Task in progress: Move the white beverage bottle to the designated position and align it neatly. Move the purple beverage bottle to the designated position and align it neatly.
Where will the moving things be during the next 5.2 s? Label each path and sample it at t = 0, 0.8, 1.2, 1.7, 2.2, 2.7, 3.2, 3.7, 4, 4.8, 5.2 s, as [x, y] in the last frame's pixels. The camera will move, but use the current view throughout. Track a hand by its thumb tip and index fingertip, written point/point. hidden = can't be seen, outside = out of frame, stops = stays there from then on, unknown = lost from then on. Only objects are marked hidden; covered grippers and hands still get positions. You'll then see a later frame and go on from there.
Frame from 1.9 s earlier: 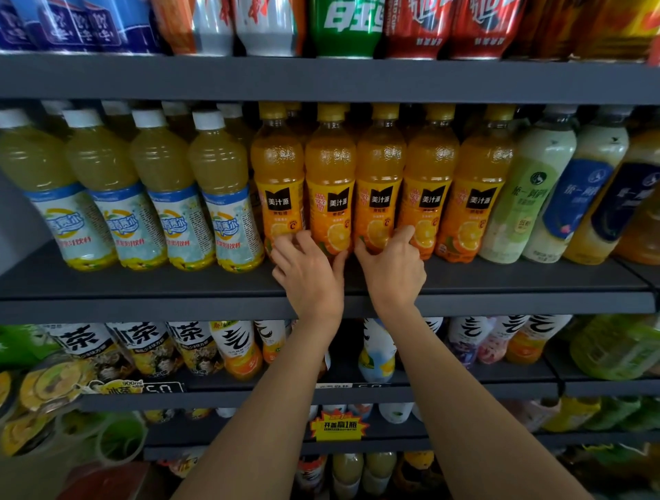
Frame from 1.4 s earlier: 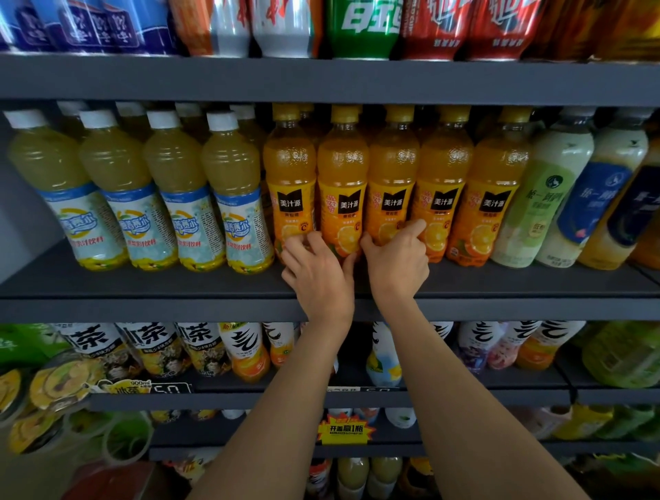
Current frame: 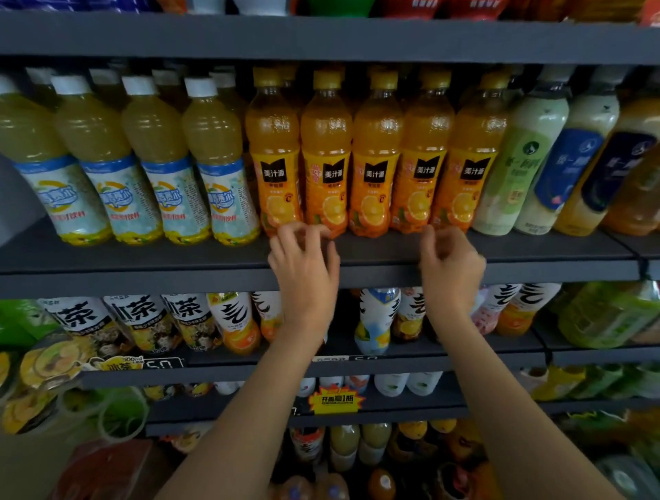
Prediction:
white-label dark lemon soda bottle: [315, 326] [311, 308] [316, 305] stops
white and blue soda bottle: [376, 320] [359, 310] [360, 308] [359, 303] [357, 304] [357, 304] [357, 304] [357, 304] [357, 304] [359, 301] [363, 301]
orange soda bottle with green-white label: [234, 322] [234, 322] [234, 322] [234, 322] [234, 322] [233, 316] [239, 306] stops
orange soda bottle with green-white label: [268, 313] [268, 313] [268, 313] [268, 313] [268, 313] [274, 306] [280, 303] [281, 305] [281, 303] [278, 308] [278, 308]
left hand: [328, 247]/[322, 238] [318, 331]/[294, 317] [323, 327]/[300, 313] [326, 326]/[302, 309] [290, 337]/[276, 331] [265, 339]/[244, 331] [260, 330]/[223, 322] [271, 343]/[249, 334] [289, 331]/[262, 318] [330, 329]/[300, 316] [329, 329]/[301, 316]
right hand: [425, 223]/[425, 242] [341, 327]/[368, 323] [343, 330]/[365, 327] [349, 334]/[368, 326] [353, 325]/[375, 322] [264, 326]/[292, 312] [269, 334]/[293, 320] [310, 320]/[333, 314] [304, 322]/[328, 321] [342, 322]/[368, 310] [345, 331]/[370, 317]

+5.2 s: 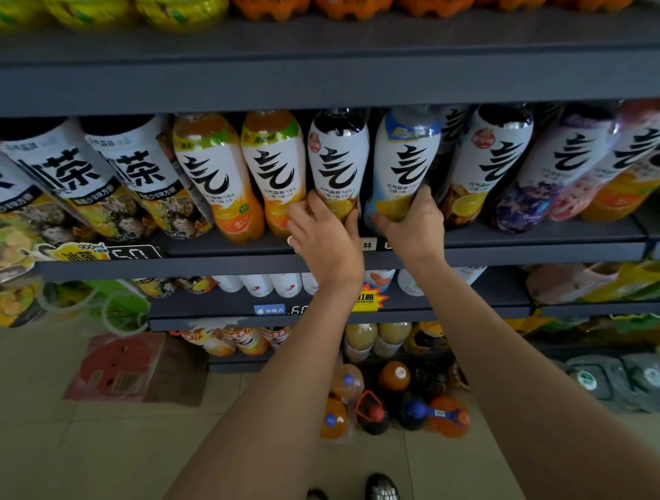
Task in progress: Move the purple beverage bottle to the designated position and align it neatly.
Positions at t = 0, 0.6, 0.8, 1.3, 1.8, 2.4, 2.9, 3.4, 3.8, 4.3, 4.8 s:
white-label dark lemon soda bottle: [487, 165] [487, 165] [483, 160] [453, 164] stops
purple grape soda bottle: [557, 168] [557, 168] [557, 168] [557, 168] [557, 168] [543, 160] [508, 170] [512, 172] [549, 165] [525, 163] [494, 150]
left hand: [351, 207]/[311, 190] [397, 231]/[368, 202] [408, 210]/[362, 189] [399, 209]/[359, 192] [400, 212]/[358, 200] [458, 211]/[411, 201] [454, 209]/[413, 199] stops
right hand: [373, 211]/[408, 194] [456, 203]/[476, 197] [441, 201]/[479, 188] [417, 215]/[460, 201] [415, 214]/[455, 198] [506, 193]/[545, 189] [469, 211]/[501, 197] [472, 213]/[503, 195] [510, 196]/[546, 188] [488, 195]/[522, 185] [510, 181]/[514, 163]

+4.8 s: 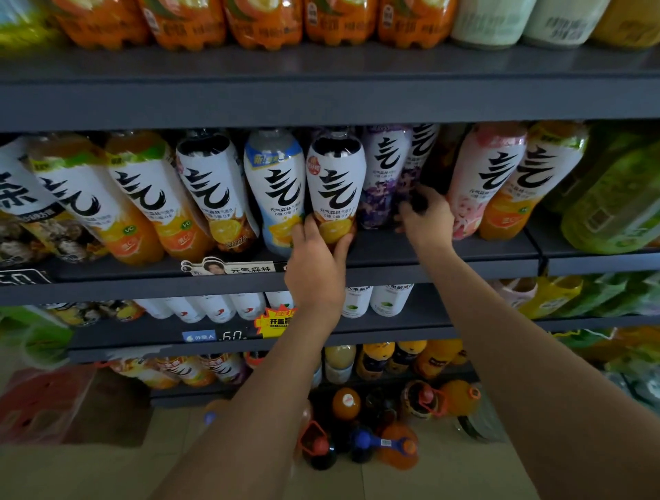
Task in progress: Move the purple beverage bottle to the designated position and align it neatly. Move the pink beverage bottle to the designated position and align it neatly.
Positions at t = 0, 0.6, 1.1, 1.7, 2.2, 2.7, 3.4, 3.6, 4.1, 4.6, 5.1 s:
purple grape soda bottle: [418, 160] [424, 162] [434, 180] [399, 196] [393, 188] stops
pink peach soda bottle: [485, 179] [485, 179] [485, 179] [485, 179] [485, 179] [492, 188] [447, 187] [452, 187] [441, 184] [454, 182] [454, 185]
orange soda bottle with green-white label: [532, 179] [532, 179] [532, 179] [532, 179] [532, 179] [532, 179] [532, 179] [536, 175] [477, 174] [503, 179] [514, 184]
left hand: [346, 229]/[313, 220] [346, 229]/[312, 215] [347, 229]/[313, 217] [345, 228]/[312, 218] [346, 229]/[311, 215] [399, 236]/[359, 218] [403, 228]/[366, 220] [444, 234]/[417, 223] [448, 218]/[414, 222] [458, 214]/[427, 209] [408, 224]/[379, 217]
right hand: [405, 201]/[412, 185] [407, 190]/[427, 188] [403, 214]/[430, 214] [371, 242]/[398, 229] [364, 231]/[393, 221] [468, 225]/[496, 217] [421, 224]/[459, 211] [494, 204]/[524, 204] [461, 199]/[487, 191] [482, 211]/[514, 201] [498, 212]/[536, 201]

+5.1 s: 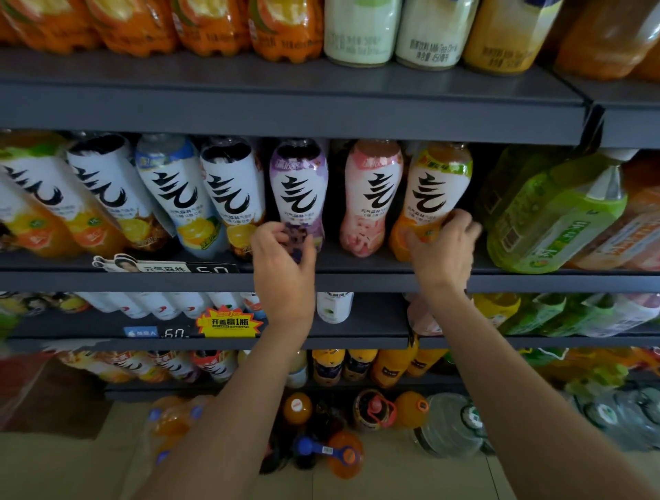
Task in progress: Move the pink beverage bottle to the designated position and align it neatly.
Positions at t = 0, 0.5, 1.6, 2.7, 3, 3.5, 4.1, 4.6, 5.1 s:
white-label dark lemon soda bottle: [235, 196] [235, 196] [262, 189] [245, 189] [248, 188] [245, 198] stops
white and blue soda bottle: [180, 196] [180, 196] [180, 196] [193, 190] [194, 191] [193, 186] [179, 193] [183, 199] [183, 199]
purple grape soda bottle: [299, 196] [322, 191] [320, 190] [313, 194] [313, 194] [313, 194] [313, 194] [307, 193] [308, 196]
left hand: [310, 233]/[284, 224] [328, 229]/[295, 211] [273, 227]/[240, 209] [198, 229]/[170, 212] [135, 229]/[106, 222] [111, 231]/[64, 225] [217, 231]/[191, 224] [253, 248]/[235, 242] [321, 233]/[282, 219]
right hand: [409, 226]/[448, 217] [352, 232]/[381, 228] [304, 230]/[330, 227] [201, 239]/[229, 229] [196, 239]/[225, 241] [184, 236]/[221, 228] [254, 230]/[280, 227] [280, 226]/[296, 227] [349, 224]/[381, 231]

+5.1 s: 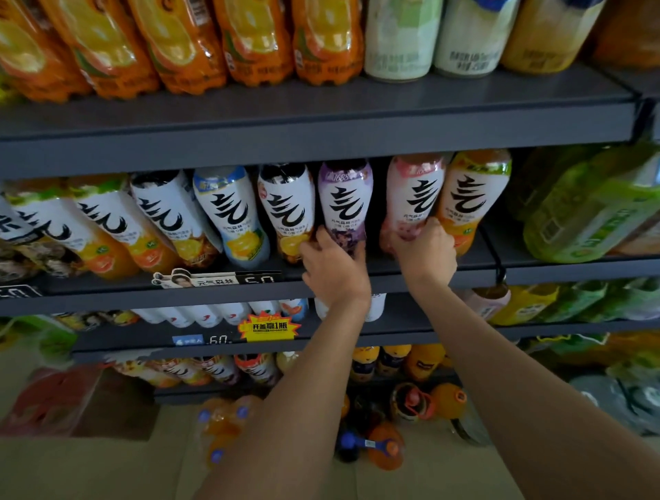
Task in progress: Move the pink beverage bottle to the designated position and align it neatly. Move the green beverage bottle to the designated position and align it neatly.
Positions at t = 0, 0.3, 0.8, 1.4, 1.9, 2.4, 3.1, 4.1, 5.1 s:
pink peach soda bottle: [412, 201] [396, 204] [395, 201] [406, 205] [407, 213] stops
orange soda bottle with green-white label: [470, 199] [470, 199] [463, 201] [457, 202] [470, 199] [465, 205] stops
left hand: [361, 239]/[321, 228] [352, 241]/[321, 232] [407, 230]/[367, 222] [401, 256]/[376, 239] [510, 247]/[489, 217] [652, 234]/[585, 215] outside outside outside
right hand: [387, 228]/[418, 232] [376, 232]/[409, 232] [432, 230]/[470, 220] [432, 253]/[471, 242] [572, 251]/[588, 235] outside outside outside outside

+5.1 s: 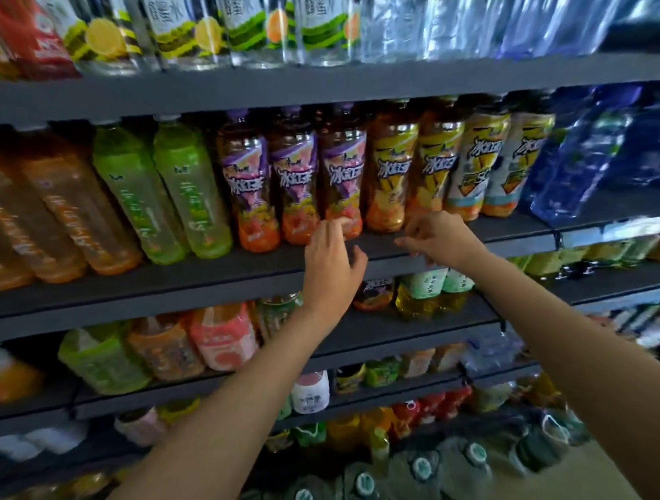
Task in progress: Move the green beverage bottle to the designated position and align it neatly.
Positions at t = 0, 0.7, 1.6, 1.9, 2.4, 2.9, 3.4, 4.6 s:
left hand: [355, 245]/[349, 224] [411, 194]/[372, 169] [541, 142]/[547, 112] [487, 7]/outside outside outside [81, 226]/[86, 189] [295, 312]/[261, 293]
right hand: [395, 240]/[408, 241] [434, 190]/[454, 180] [563, 110]/[562, 130] outside outside outside [195, 222]/[213, 203] [303, 307]/[322, 277]

